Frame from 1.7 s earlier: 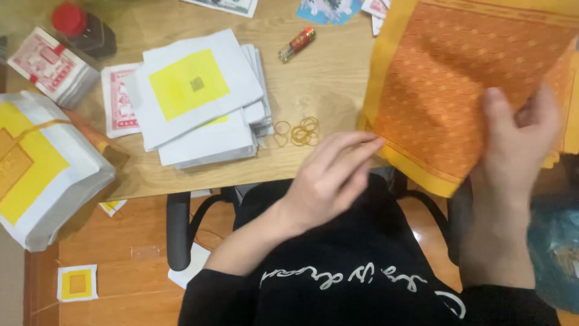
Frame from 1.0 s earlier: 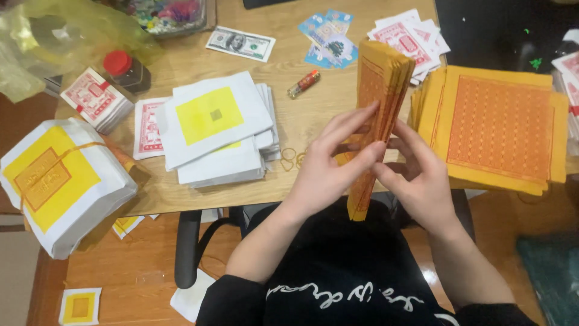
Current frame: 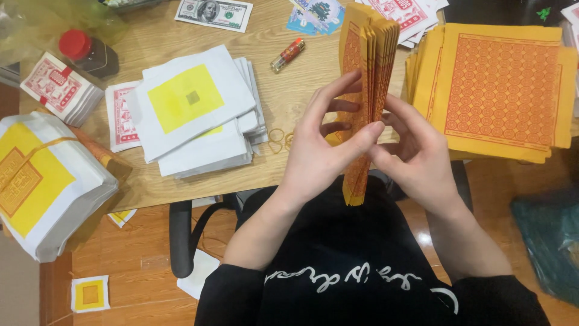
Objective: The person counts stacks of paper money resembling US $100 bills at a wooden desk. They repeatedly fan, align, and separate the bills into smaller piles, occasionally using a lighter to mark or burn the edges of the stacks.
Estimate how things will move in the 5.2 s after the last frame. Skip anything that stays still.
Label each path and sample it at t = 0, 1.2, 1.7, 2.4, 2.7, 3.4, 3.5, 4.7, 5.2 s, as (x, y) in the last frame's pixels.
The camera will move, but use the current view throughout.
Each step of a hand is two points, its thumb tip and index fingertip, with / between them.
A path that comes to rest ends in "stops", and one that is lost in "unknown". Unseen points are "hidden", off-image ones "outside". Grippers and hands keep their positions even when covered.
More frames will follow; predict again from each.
sheaf of orange patterned joss paper: (367, 100) (373, 95) (372, 95) (375, 99) (380, 90) (326, 85) (339, 77) (534, 84) (505, 86)
second sheaf of orange patterned joss paper: hidden hidden hidden (407, 78) (399, 79) (516, 85) (504, 79) hidden hidden
left hand: (377, 126)/(360, 72) (375, 125)/(365, 86) (371, 127)/(363, 89) (375, 130)/(372, 93) (380, 135)/(376, 96) (305, 89)/(307, 68) (317, 89)/(317, 64) (508, 154)/(516, 152) (355, 53)/(365, 33)
right hand: (368, 145)/(382, 97) (374, 144)/(383, 92) (373, 144)/(381, 93) (384, 128)/(384, 103) (375, 133)/(390, 106) (522, 109)/(534, 139) (514, 110)/(521, 138) outside unknown

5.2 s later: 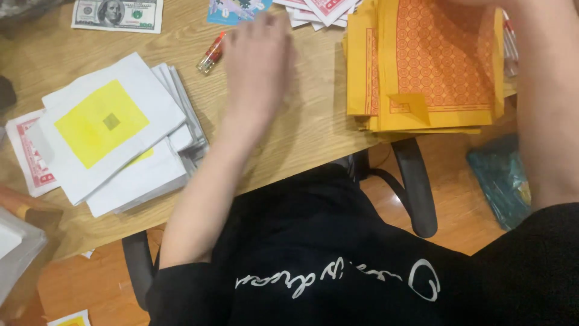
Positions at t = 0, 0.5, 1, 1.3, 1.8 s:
red lighter: (213, 53) (241, 25) (451, 52) (419, 63) hidden
sheaf of orange patterned joss paper: (436, 59) (420, 58) stops
left hand: (282, 46)/(287, 23) (258, 41)/(244, 33) (440, 64)/(446, 40) (294, 174)/(296, 159) (208, 245)/(201, 246)

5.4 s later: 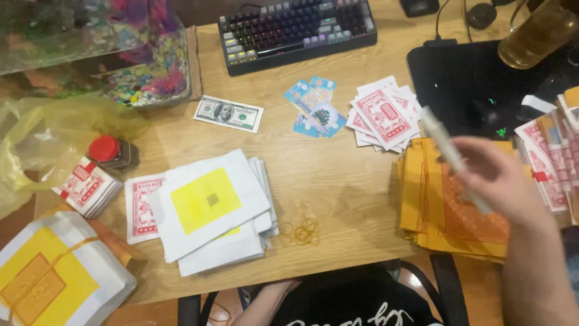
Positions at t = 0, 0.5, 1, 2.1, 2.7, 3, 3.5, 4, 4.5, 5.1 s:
banded bundle of $100 bills: (452, 156) (342, 223) (316, 218) (331, 214) (344, 201) (345, 200) (343, 204) (317, 204) (350, 241) (364, 226)
loose stack of $100 bills: hidden hidden hidden hidden hidden hidden hidden (330, 262) (322, 273) (339, 257)
right hand: (457, 172)/(447, 142) (350, 249)/(341, 216) (324, 244)/(318, 216) (338, 233)/(332, 207) (350, 228)/(353, 197) (347, 242)/(352, 200) (347, 240)/(353, 204) (350, 252)/(340, 247) (344, 261)/(325, 250) (351, 252)/(339, 229)

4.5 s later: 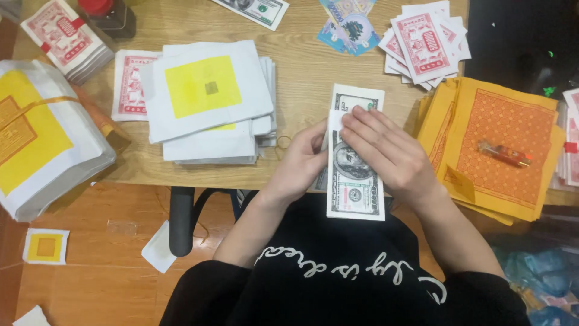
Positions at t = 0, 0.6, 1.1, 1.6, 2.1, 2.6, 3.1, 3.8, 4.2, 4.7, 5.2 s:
banded bundle of $100 bills: (356, 152) (378, 138) (450, 80) outside (143, 63) (148, 48) stops
loose stack of $100 bills: (322, 168) (341, 164) (343, 139) (277, 132) (189, 106) (276, 113) (317, 127) (322, 127) (325, 129) (322, 130) (319, 134)
left hand: (353, 150)/(360, 121) (355, 141)/(363, 119) (341, 138)/(347, 123) (265, 133)/(276, 111) (180, 108)/(215, 97) (236, 99)/(290, 80) (309, 108)/(347, 102) (312, 109)/(352, 104) (316, 112)/(354, 107) (315, 111)/(353, 107) (303, 111)/(348, 110)
right hand: (356, 145)/(336, 131) (364, 143)/(356, 118) (412, 81)/(419, 62) outside (148, 61)/(135, 47) (449, 3)/outside (516, 144)/(510, 130) (546, 130)/(538, 121) (514, 151)/(514, 132) (500, 155)/(497, 139) (473, 127)/(470, 105)

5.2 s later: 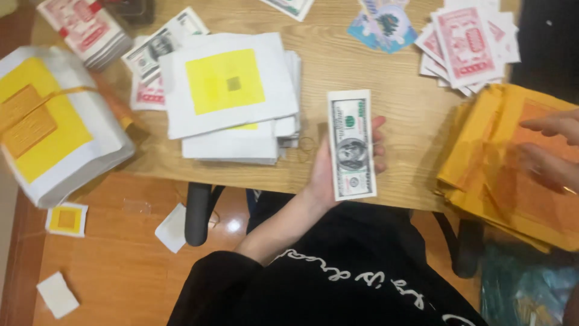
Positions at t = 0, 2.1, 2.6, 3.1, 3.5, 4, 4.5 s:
red lighter: hidden (537, 181) (537, 181) (528, 182) outside (440, 132) (371, 150)
loose stack of $100 bills: (352, 145) (379, 140) (377, 169) (379, 177) (383, 153) (367, 135) (367, 136)
left hand: (337, 119)/(386, 121) (375, 116)/(410, 127) (373, 146)/(414, 153) (377, 150)/(420, 159) (380, 132)/(412, 123) (361, 113)/(406, 103) (359, 116)/(396, 98)

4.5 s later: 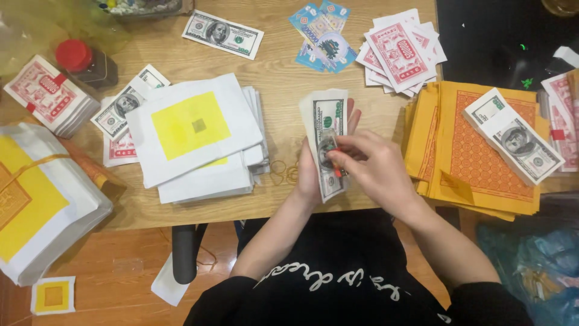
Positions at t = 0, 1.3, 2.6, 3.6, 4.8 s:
red lighter: (335, 158) (329, 153) (314, 163) (309, 154) (320, 156)
loose stack of $100 bills: (327, 145) (324, 157) (319, 160) (319, 157) (323, 151)
left hand: (314, 129)/(344, 107) (296, 130)/(334, 123) (286, 142)/(324, 138) (281, 152)/(315, 144) (267, 161)/(294, 147)
right hand: (331, 158)/(334, 141) (335, 161)/(330, 149) (322, 174)/(318, 171) (318, 164)/(320, 150) (329, 159)/(325, 148)

